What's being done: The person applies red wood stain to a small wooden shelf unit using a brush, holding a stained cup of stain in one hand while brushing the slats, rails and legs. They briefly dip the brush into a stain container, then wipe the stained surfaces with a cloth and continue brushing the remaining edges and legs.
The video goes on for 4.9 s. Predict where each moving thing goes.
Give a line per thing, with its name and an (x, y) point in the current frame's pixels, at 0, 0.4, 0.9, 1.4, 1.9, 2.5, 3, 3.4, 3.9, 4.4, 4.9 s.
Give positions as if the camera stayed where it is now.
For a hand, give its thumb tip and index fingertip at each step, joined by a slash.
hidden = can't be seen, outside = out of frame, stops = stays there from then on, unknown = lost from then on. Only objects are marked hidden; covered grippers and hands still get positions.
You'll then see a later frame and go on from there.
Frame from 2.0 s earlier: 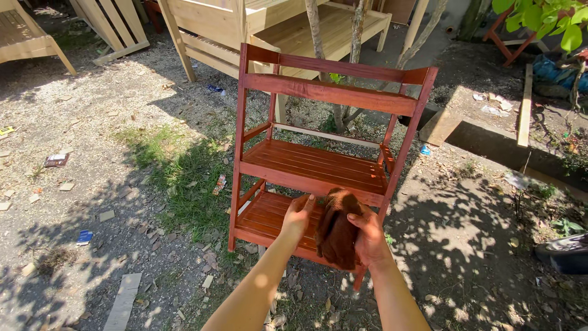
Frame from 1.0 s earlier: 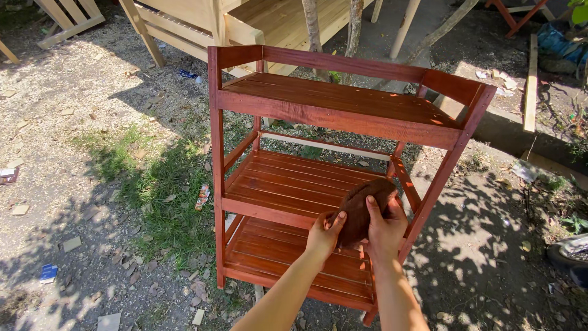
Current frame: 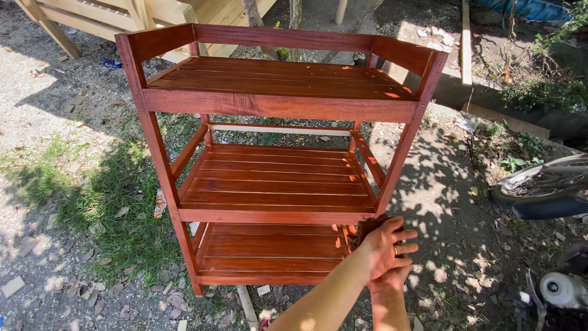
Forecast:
brown stain-soaked cloth: (369, 230) (398, 242) (347, 212) (327, 204) (308, 203) (343, 149) (340, 148) (321, 145) (297, 142) (273, 138) (255, 135)
left hand: (395, 221)/(397, 221) (362, 218)/(354, 211) (341, 195)/(338, 197) (312, 178)/(315, 180) (296, 179)/(290, 191) (297, 160)/(291, 153) (302, 160)/(296, 153) (285, 156)/(281, 154) (278, 159)/(269, 154) (248, 156)/(242, 152) (232, 151)/(227, 149)
right hand: (407, 242)/(397, 225) (436, 242)/(420, 226) (367, 203)/(371, 193) (340, 193)/(318, 190) (310, 195)/(311, 181) (339, 146)/(352, 143) (357, 133)/(363, 134) (309, 140)/(319, 141) (331, 129)/(332, 128) (275, 134)/(281, 133) (252, 135)/(258, 126)

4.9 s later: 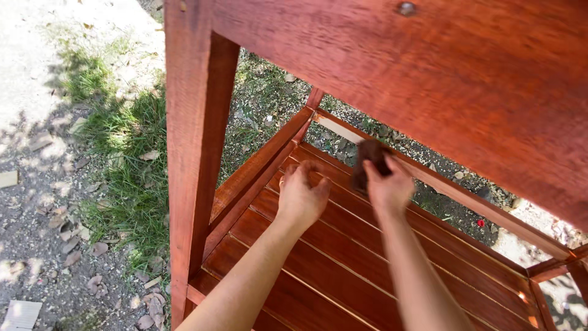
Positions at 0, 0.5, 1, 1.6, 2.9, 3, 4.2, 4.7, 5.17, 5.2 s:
brown stain-soaked cloth: (370, 163) (342, 130) (336, 130) (334, 127) (389, 162) (361, 147) hidden (515, 254) (534, 250) (540, 254)
left hand: (328, 181)/(322, 171) (321, 182)/(311, 171) (323, 177)/(313, 168) (322, 181)/(315, 173) (352, 196)/(343, 187) (340, 190)/(332, 182) (428, 248)/(416, 235) (419, 247)/(409, 236) (440, 235)/(431, 229) (441, 236)/(432, 230)
right hand: (367, 160)/(383, 151) (339, 142)/(330, 134) (340, 144)/(326, 138) (337, 141)/(324, 136) (395, 180)/(379, 171) (366, 159)/(350, 149) (486, 246)/(501, 235) (514, 254)/(533, 257) (532, 253)/(548, 256) (544, 258)/(558, 260)

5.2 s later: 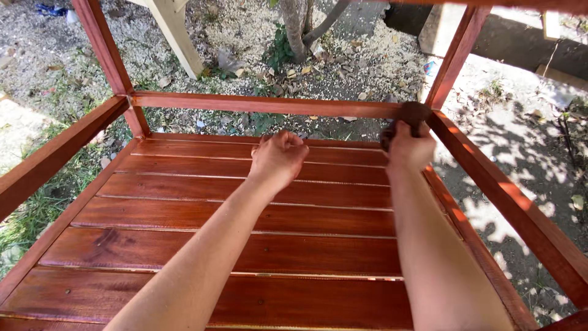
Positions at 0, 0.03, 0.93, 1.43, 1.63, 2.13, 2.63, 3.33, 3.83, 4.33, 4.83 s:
brown stain-soaked cloth: (407, 121) (413, 122) (312, 185) outside outside hidden hidden hidden hidden hidden hidden
left hand: (301, 149)/(297, 148) (302, 149)/(299, 149) (264, 195)/(257, 180) outside/(430, 329) outside unknown
right hand: (397, 123)/(413, 119) (407, 122)/(422, 119) (309, 185)/(312, 173) outside unknown

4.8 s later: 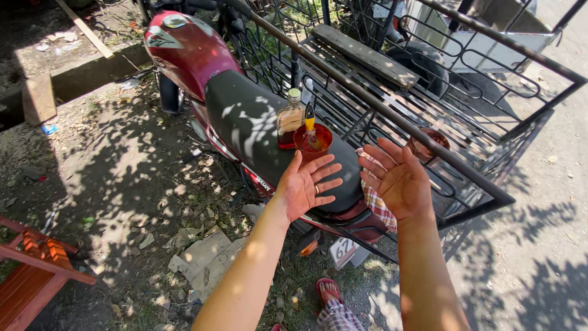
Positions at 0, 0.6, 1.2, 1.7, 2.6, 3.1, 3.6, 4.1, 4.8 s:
red-stained plastic cup: (313, 143) (313, 143) (309, 144) (289, 154) (37, 280) outside outside outside (22, 261)
paintbrush with yellow and black handle: (310, 124) (310, 124) (307, 121) (289, 133) (29, 321) outside outside outside (32, 223)
left hand: (296, 153)/(330, 159) (231, 173)/(236, 168) (325, 175)/(293, 150) (298, 168)/(266, 151) (87, 265)/(7, 277) outside outside outside (61, 262)/(25, 269)
right hand: (409, 152)/(382, 147) (236, 166)/(229, 162) (322, 128)/(323, 117) (299, 152)/(298, 134) (107, 282)/(83, 276) outside outside outside (60, 235)/(64, 224)

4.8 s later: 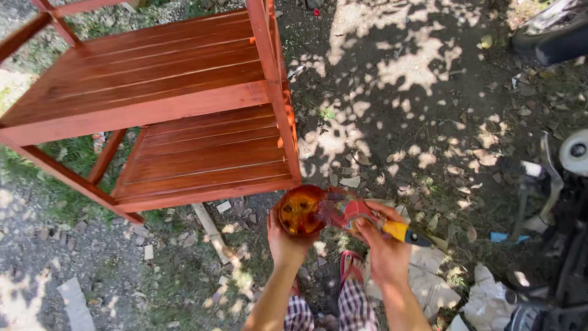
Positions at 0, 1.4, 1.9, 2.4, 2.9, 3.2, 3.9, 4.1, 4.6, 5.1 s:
red-stained plastic cup: (302, 211) (280, 230) (280, 232) (288, 227) (278, 228) (276, 229) (277, 234) (279, 231) (281, 231) (277, 231)
paintbrush with yellow and black handle: (375, 221) (323, 191) (312, 200) (337, 194) (329, 199) (325, 214) (318, 186) (327, 186) (327, 203) (339, 194)
left hand: (321, 226)/(288, 200) (293, 238)/(261, 222) (295, 239)/(263, 224) (303, 235)/(271, 218) (298, 235)/(267, 222) (297, 235)/(265, 224) (299, 232)/(266, 225) (302, 233)/(269, 226) (304, 234)/(270, 228) (300, 231)/(265, 227)
right hand: (357, 219)/(367, 201) (318, 194)/(312, 185) (314, 204)/(303, 192) (332, 197)/(336, 189) (323, 200)/(326, 193) (319, 211)/(322, 205) (312, 183)/(314, 184) (323, 185)/(323, 186) (324, 203)/(327, 199) (335, 194)/(338, 188)

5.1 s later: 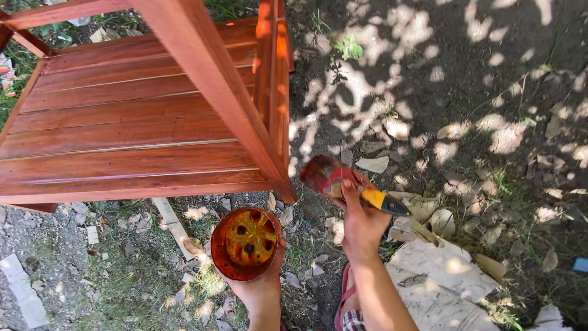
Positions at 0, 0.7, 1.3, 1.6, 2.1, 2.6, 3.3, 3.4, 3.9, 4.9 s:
red-stained plastic cup: (246, 244) (188, 261) (177, 257) (170, 262) (98, 296) outside (186, 259) (211, 258) (213, 253) (33, 260)
paintbrush with yellow and black handle: (354, 188) (273, 214) (279, 205) (283, 208) (228, 222) (90, 234) (267, 229) (287, 230) (312, 231) (68, 246)
left hand: (284, 246)/(228, 235) (218, 254)/(167, 264) (205, 262)/(143, 251) (188, 267)/(135, 256) (125, 296)/(67, 296) (25, 315)/outside (188, 284)/(171, 233) (202, 285)/(202, 233) (214, 272)/(196, 226) (61, 266)/(14, 252)
right hand: (348, 190)/(353, 178) (276, 205)/(269, 192) (284, 198)/(281, 184) (287, 201)/(284, 185) (223, 225)/(221, 209) (79, 238)/(89, 221) (269, 242)/(254, 217) (292, 241)/(277, 218) (317, 239)/(305, 223) (78, 247)/(49, 235)

